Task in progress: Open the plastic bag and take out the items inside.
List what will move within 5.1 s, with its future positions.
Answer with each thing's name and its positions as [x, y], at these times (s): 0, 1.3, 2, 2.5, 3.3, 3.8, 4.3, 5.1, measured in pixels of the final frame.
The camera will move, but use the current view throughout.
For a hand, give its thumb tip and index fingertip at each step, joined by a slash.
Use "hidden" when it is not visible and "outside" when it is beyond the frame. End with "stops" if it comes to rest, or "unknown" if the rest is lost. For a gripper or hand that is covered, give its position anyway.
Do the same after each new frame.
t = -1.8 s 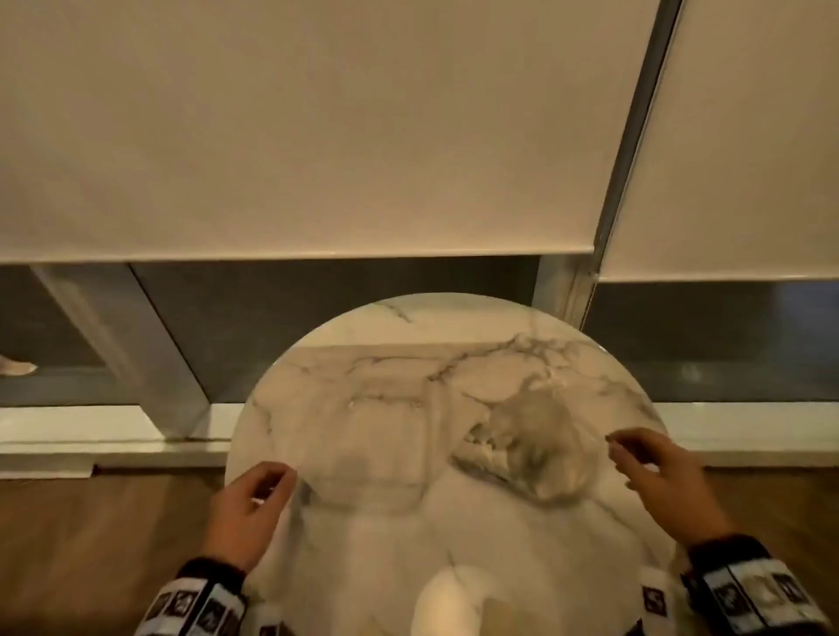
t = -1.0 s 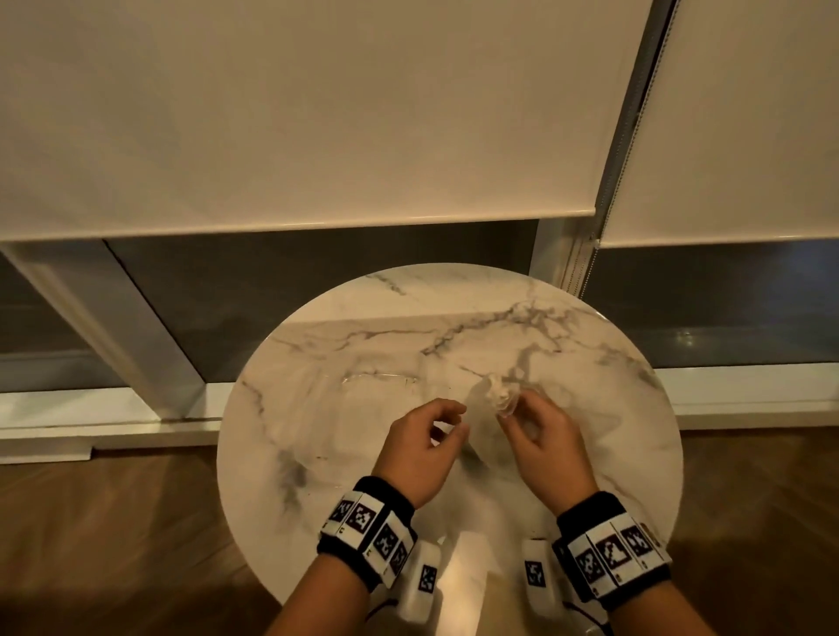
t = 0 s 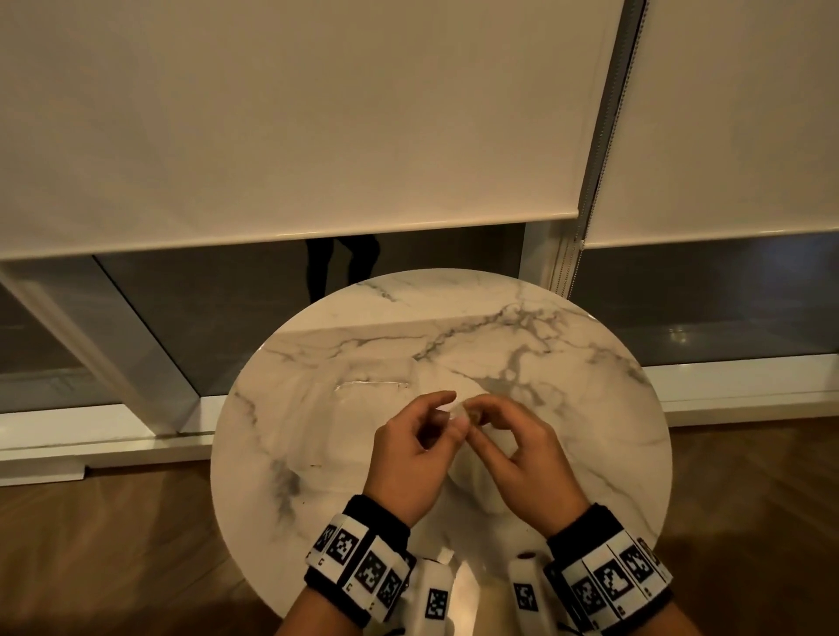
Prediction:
thin clear plastic bag: [464, 466] [468, 444] [471, 458] [490, 411] [496, 373] [501, 381] [494, 387] [511, 383]
left hand: [465, 421]/[461, 395] [376, 384]/[394, 393] [478, 378]/[475, 380] [452, 344]/[462, 357] [480, 398]/[464, 393] [491, 417]/[472, 419] [470, 409]/[434, 423] [490, 416]/[488, 424]
right hand: [468, 429]/[463, 409] [492, 428]/[489, 430] [469, 379]/[474, 349] [516, 337]/[511, 349] [528, 369]/[529, 375] [505, 419]/[527, 370] [527, 403]/[517, 408] [521, 423]/[495, 400]

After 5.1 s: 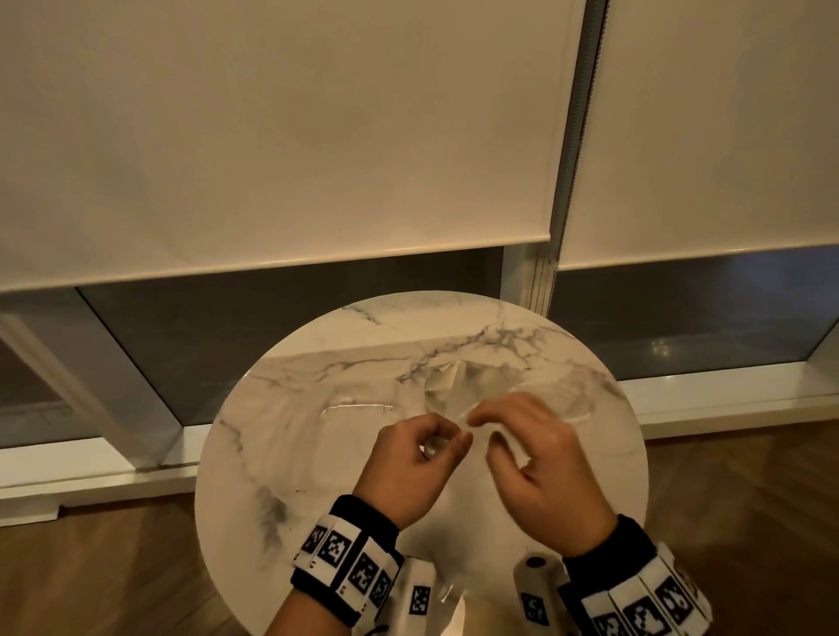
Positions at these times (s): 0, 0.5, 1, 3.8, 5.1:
thin clear plastic bag: [488, 400] [502, 415] [498, 396] [504, 386] [508, 412]
left hand: [469, 433]/[468, 440] [431, 432]/[421, 368] [454, 482]/[483, 388] [469, 433]/[472, 401] [391, 426]/[444, 436]
right hand: [496, 437]/[471, 416] [492, 456]/[508, 435] [481, 417]/[465, 412] [500, 415]/[507, 404] [427, 421]/[423, 414]

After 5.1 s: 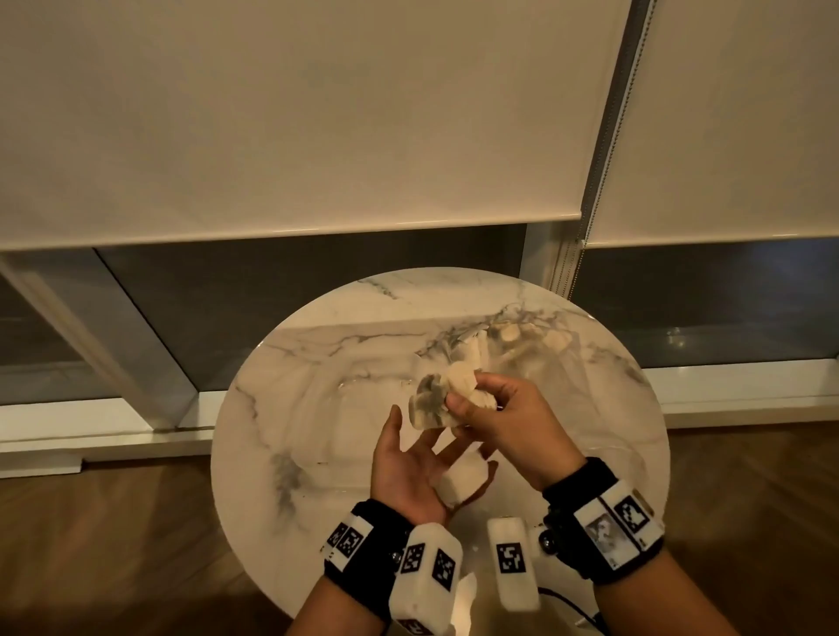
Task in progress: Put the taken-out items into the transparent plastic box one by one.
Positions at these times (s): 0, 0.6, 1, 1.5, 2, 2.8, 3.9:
transparent plastic box: [362, 422] [362, 422] [380, 425] [439, 458] [437, 466] stops
bunch of white sachets: [443, 400] [385, 451] [344, 451] [364, 455] [392, 461] [378, 465] [340, 475]
white sachet: hidden hidden hidden hidden hidden [405, 467] [402, 428]
left hand: [411, 401]/[465, 413] [384, 413]/[405, 421] [340, 421]/[365, 426] [362, 425]/[386, 432] [387, 427]/[409, 434] [378, 434]/[399, 437] [341, 449]/[354, 447]
right hand: [450, 398]/[445, 390] [402, 421]/[387, 411] [417, 442]/[420, 431] [498, 479]/[489, 464] [436, 467]/[444, 443] [407, 455]/[411, 454] [413, 422]/[413, 413]

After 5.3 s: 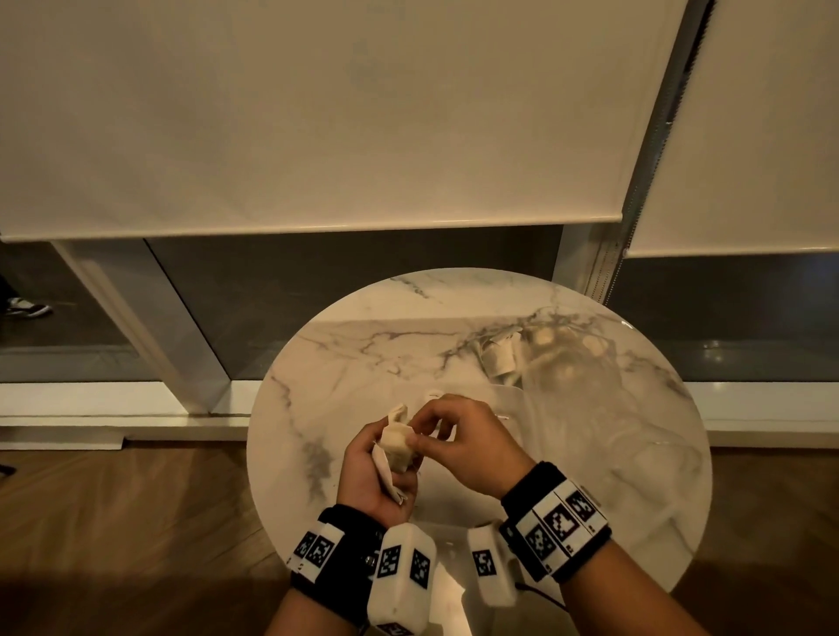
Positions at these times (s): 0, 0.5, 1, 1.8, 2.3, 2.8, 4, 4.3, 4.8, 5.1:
bunch of white sachets: [395, 451] [390, 455] [369, 459] [373, 464] [379, 465] [379, 457] [379, 455] [366, 460] [357, 454] [355, 450]
white sachet: [399, 441] [420, 417] [453, 370] [428, 420] [432, 418] [430, 417] [429, 407] stops
white sachet: hidden hidden hidden hidden hidden hidden [405, 450] [434, 421] stops
left hand: [396, 419]/[406, 416] [391, 427]/[409, 428] [368, 431]/[383, 436] [374, 437]/[390, 441] [379, 438]/[399, 446] [374, 427]/[394, 436] [379, 430]/[395, 431] [367, 438]/[382, 443] [360, 431]/[373, 432] [358, 426]/[370, 426]
right hand: [406, 441]/[413, 436] [427, 402]/[432, 406] [466, 362]/[463, 361] [433, 409]/[437, 408] [435, 420]/[458, 415] [433, 400]/[439, 395] [417, 443]/[422, 445] [443, 416]/[444, 415] [435, 423]/[439, 420] [438, 428]/[437, 424]

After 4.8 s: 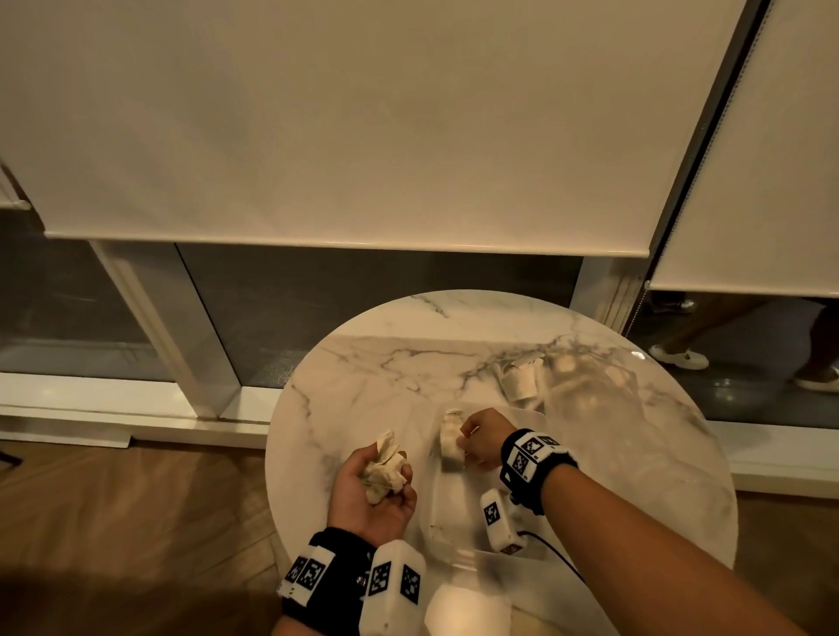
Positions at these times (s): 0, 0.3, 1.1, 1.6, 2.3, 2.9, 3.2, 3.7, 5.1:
bunch of white sachets: [384, 469] [382, 465] [386, 471] [390, 480] [390, 479] [442, 471] [463, 485] [455, 488] [395, 482]
white sachet: hidden hidden hidden hidden hidden [453, 446] [475, 453] [480, 432] [450, 450]
left hand: [388, 446]/[400, 448] [386, 441]/[398, 443] [387, 448]/[398, 448] [396, 458]/[409, 462] [393, 456]/[407, 461] [446, 442]/[466, 448] [468, 447]/[490, 462] [462, 452]/[477, 460] [393, 459]/[412, 466]
right hand: [456, 444]/[460, 441] [459, 449]/[459, 445] [454, 436]/[459, 436] [446, 455]/[473, 443] [460, 442]/[464, 444] [460, 449]/[456, 434] [483, 449]/[479, 444] [503, 426]/[503, 428] [459, 458]/[455, 445]

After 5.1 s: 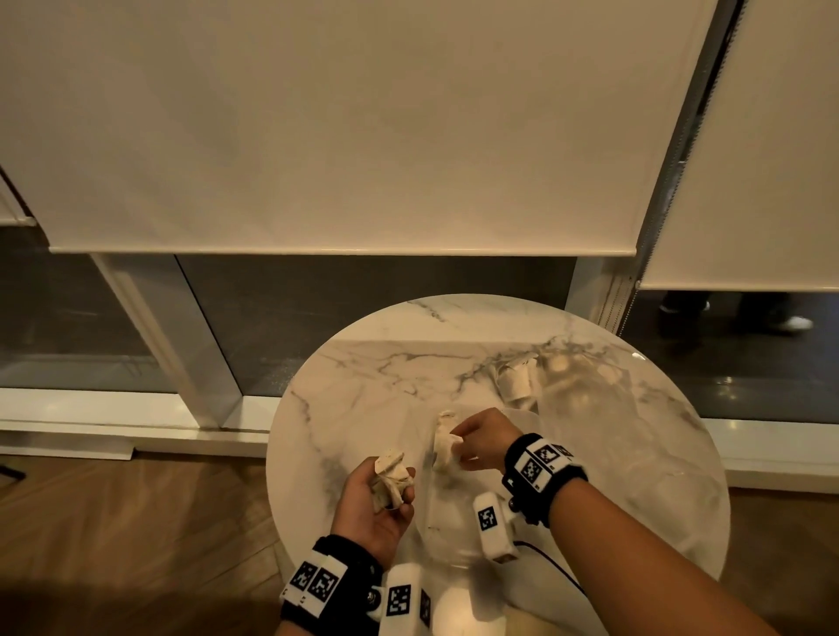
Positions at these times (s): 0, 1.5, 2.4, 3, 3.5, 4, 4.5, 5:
bunch of white sachets: [391, 480] [399, 486] [401, 486] [423, 476] [433, 483] [405, 494] [407, 497] [409, 500]
white sachet: hidden hidden hidden [426, 456] [444, 447] [453, 429] [444, 460] [437, 464]
left hand: [389, 458]/[407, 464] [401, 468]/[419, 480] [404, 465]/[418, 475] [425, 451]/[439, 456] [433, 448]/[448, 456] [402, 460]/[412, 471] [405, 466]/[413, 478] [408, 470]/[417, 480]
right hand: [454, 456]/[450, 444] [442, 471]/[459, 457] [443, 462]/[449, 465] [425, 465]/[424, 448] [446, 446]/[448, 448] [458, 418]/[463, 420] [448, 459]/[456, 452] [446, 466]/[448, 458]

